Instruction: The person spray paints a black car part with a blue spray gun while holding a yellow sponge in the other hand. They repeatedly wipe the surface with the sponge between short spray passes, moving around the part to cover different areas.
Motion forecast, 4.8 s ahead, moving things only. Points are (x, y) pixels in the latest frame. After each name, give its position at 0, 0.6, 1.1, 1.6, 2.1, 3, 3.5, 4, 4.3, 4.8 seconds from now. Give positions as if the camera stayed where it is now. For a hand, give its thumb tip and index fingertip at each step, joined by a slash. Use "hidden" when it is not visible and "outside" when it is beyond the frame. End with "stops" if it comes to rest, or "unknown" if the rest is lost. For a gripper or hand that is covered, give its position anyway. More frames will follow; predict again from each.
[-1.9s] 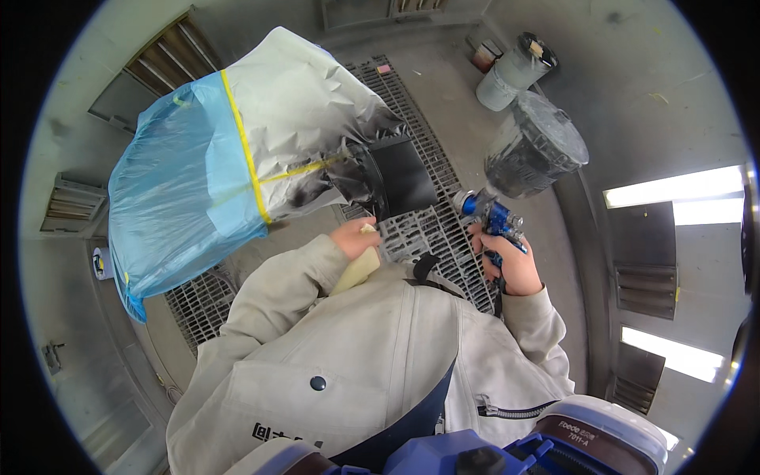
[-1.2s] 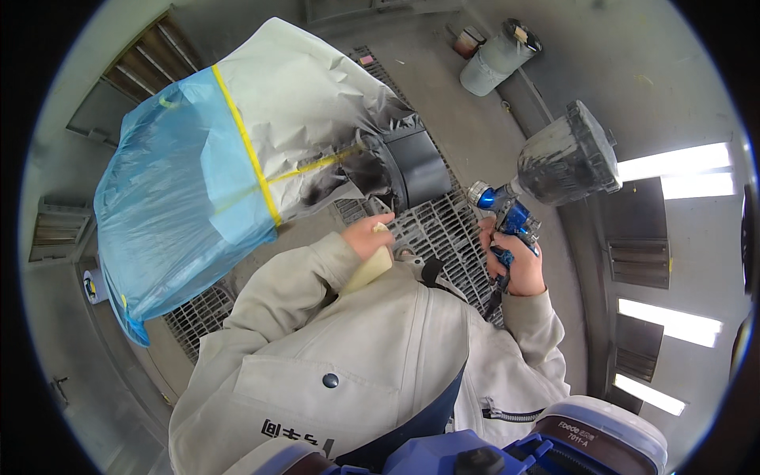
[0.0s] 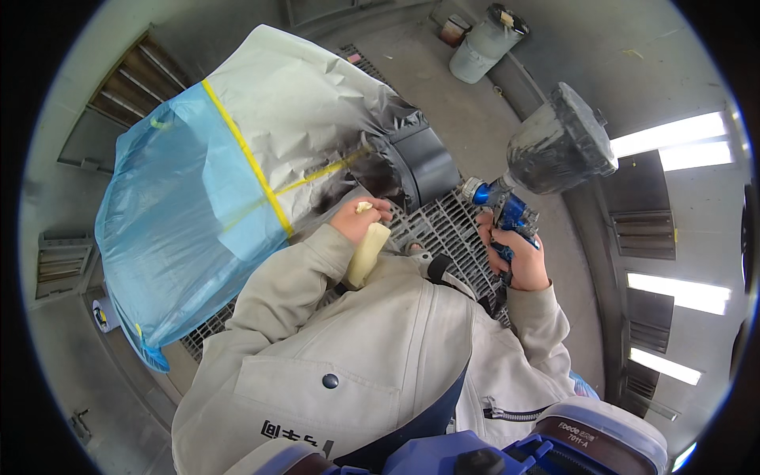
blue spray gun with paint cup: (507, 204) (505, 201) (502, 206) (506, 210) (507, 217) (496, 218) (506, 219) (518, 212) (524, 209) (529, 215)
yellow sponge cloth: (368, 251) (368, 251) (373, 252) (373, 258) (371, 264) (363, 280) (372, 263) (381, 255) stops
left hand: (376, 216)/(388, 204) (379, 219)/(394, 212) (383, 220)/(398, 212) (385, 224)/(398, 209) (383, 230)/(395, 216) (388, 257)/(383, 257) (388, 224)/(390, 214) (388, 215)/(374, 197) (390, 213)/(370, 197) (393, 218)/(378, 205)
right hand: (499, 231)/(485, 217) (497, 229)/(481, 216) (497, 234)/(482, 221) (501, 241)/(485, 229) (500, 247)/(485, 235) (493, 247)/(478, 236) (504, 248)/(491, 237) (519, 241)/(505, 232) (525, 237)/(508, 230) (527, 244)/(514, 236)

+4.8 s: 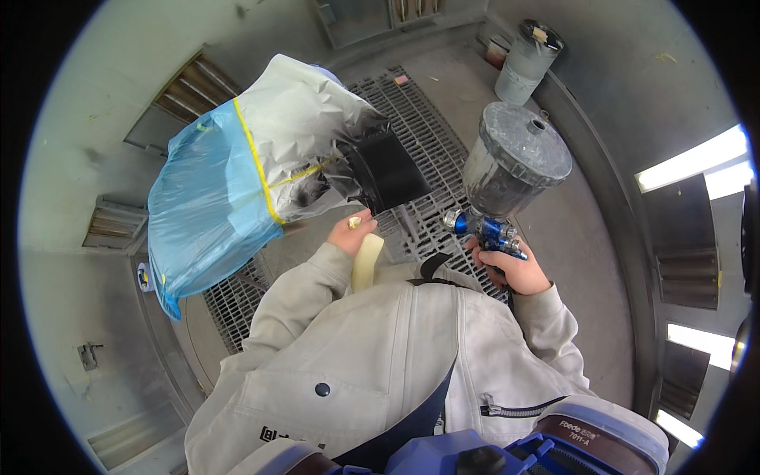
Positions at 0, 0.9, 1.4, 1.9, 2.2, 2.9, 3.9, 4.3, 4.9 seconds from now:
blue spray gun with paint cup: (489, 223) (496, 222) (503, 215) (502, 205) (505, 207) (504, 201) (504, 211) (481, 197) (445, 224)
yellow sponge cloth: (366, 258) (351, 312) hidden hidden hidden hidden hidden (269, 263) (264, 206)
left hand: (374, 222)/(369, 210) (338, 288)/(341, 294) (352, 342)/(347, 343) (376, 313)/(374, 314) (366, 334)/(363, 337) (372, 329)/(368, 329) (352, 309)/(350, 310) (274, 246)/(269, 245) (269, 193)/(267, 195)
right hand: (483, 255)/(472, 246) (496, 251)/(486, 247) (506, 255)/(494, 246) (503, 236)/(493, 229) (507, 235)/(495, 230) (502, 230)/(493, 225) (497, 241)/(490, 234) (472, 230)/(466, 221) (428, 251)/(428, 242)

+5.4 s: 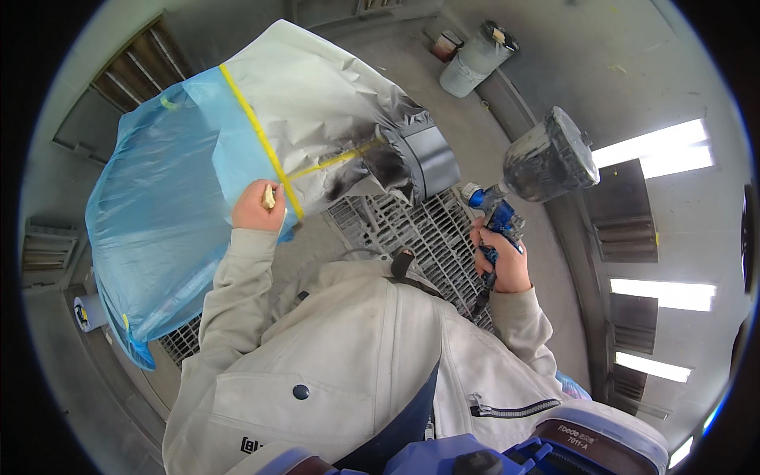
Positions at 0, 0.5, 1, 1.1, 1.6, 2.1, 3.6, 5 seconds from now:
blue spray gun with paint cup: (499, 208) (491, 210) (491, 214) (492, 216) (490, 211) (494, 217) (489, 230) (487, 232)
right hand: (487, 231)/(477, 222) (480, 233)/(469, 223) (480, 239)/(470, 228) (480, 240)/(471, 229) (478, 235)/(469, 225) (483, 238)/(473, 229) (477, 251)/(467, 242) (476, 253)/(467, 244)

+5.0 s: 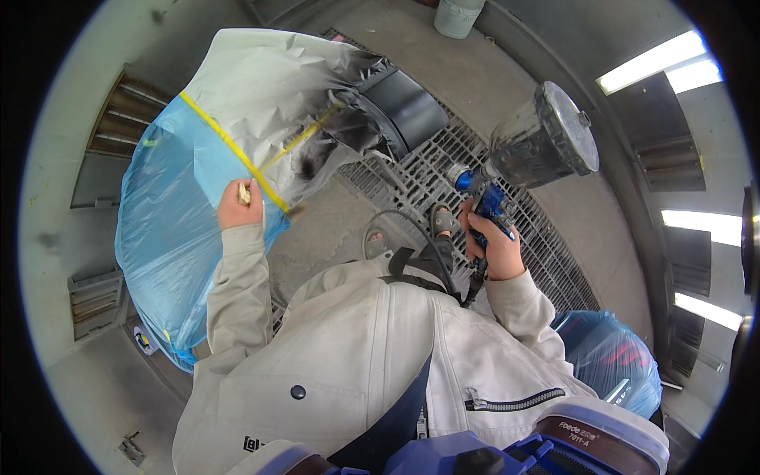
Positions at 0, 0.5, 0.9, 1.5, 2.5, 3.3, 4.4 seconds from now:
blue spray gun with paint cup: (487, 190) (487, 184) (486, 182) (487, 181) (488, 183) (491, 180) (491, 175)
right hand: (474, 217)/(465, 207) (474, 211)/(465, 203) (475, 211)/(465, 201) (477, 209)/(467, 200) (477, 210)/(467, 201) (479, 207)/(469, 199) (479, 201)/(469, 192)

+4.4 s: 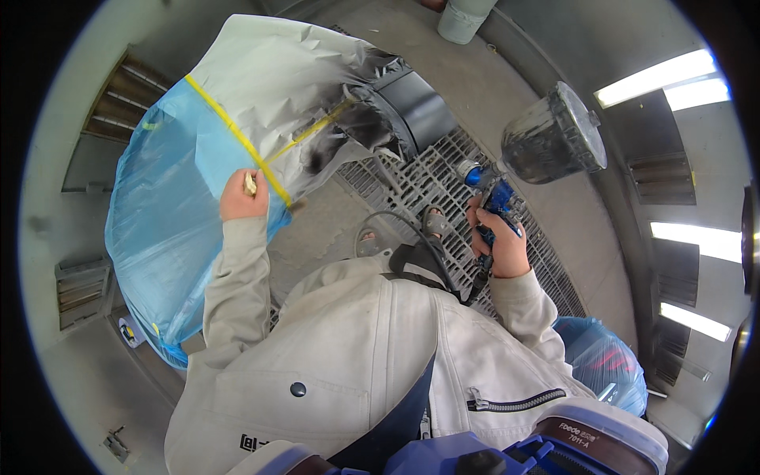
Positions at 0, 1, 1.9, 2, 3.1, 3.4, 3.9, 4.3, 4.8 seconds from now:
blue spray gun with paint cup: (496, 188) (527, 176) (542, 151) (541, 149) (532, 124) (531, 127) (529, 127) (521, 129) (520, 118)
yellow sponge cloth: (251, 183) (243, 201) (231, 219) (229, 222) (218, 247) (218, 235) (218, 233) (221, 227) (233, 213)
left hand: (260, 174)/(256, 176) (252, 189)/(250, 188) (235, 207)/(233, 196) (233, 210)/(230, 198) (232, 222)/(225, 223) (227, 222)/(222, 207) (223, 221)/(220, 206) (224, 216)/(222, 201) (234, 201)/(231, 182)
right hand: (483, 212)/(473, 203) (503, 207)/(488, 194) (529, 177)/(506, 171) (527, 173)/(505, 172) (520, 156)/(508, 160) (517, 154)/(506, 160) (519, 148)/(506, 152) (517, 151)/(499, 147) (518, 141)/(497, 134)

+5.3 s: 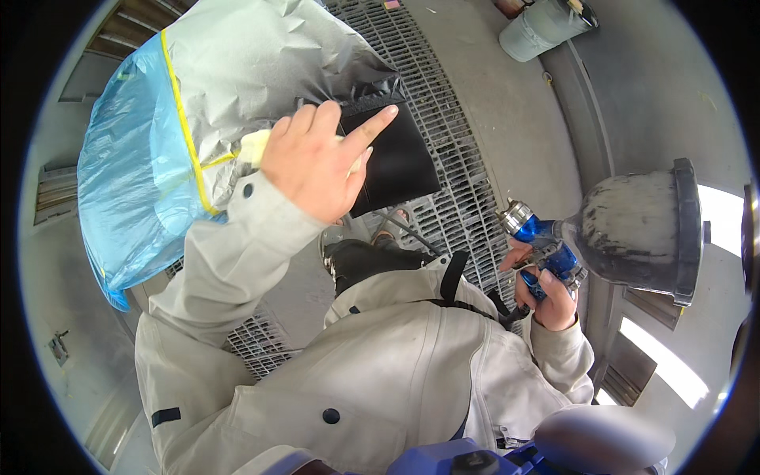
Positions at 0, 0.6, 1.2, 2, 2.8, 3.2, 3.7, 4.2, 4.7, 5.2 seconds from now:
blue spray gun with paint cup: (556, 245) (551, 241) (547, 258) (541, 271) (522, 277) (518, 271) (511, 277) (512, 292) (528, 277) (522, 280)
yellow sponge cloth: (255, 147) (285, 125) (270, 115) (326, 82) (342, 185) (358, 222) (330, 109) (431, 119) (428, 245) (425, 106)
left hand: (355, 159)/(389, 114) (373, 142)/(409, 108) (365, 136)/(394, 96) (407, 133)/(434, 101) (373, 221)/(426, 191) (362, 208)/(372, 183) (321, 116)/(343, 94) (430, 172)/(466, 148) (412, 235)/(423, 224) (432, 156)/(459, 124)
right hand: (545, 277)/(516, 240) (541, 269)/(516, 238) (534, 285)/(506, 266) (531, 294)/(505, 275) (512, 302)/(486, 280) (508, 295)/(481, 275) (501, 300)/(476, 281) (499, 310)/(481, 294) (519, 299)/(495, 280) (513, 303)/(487, 282)

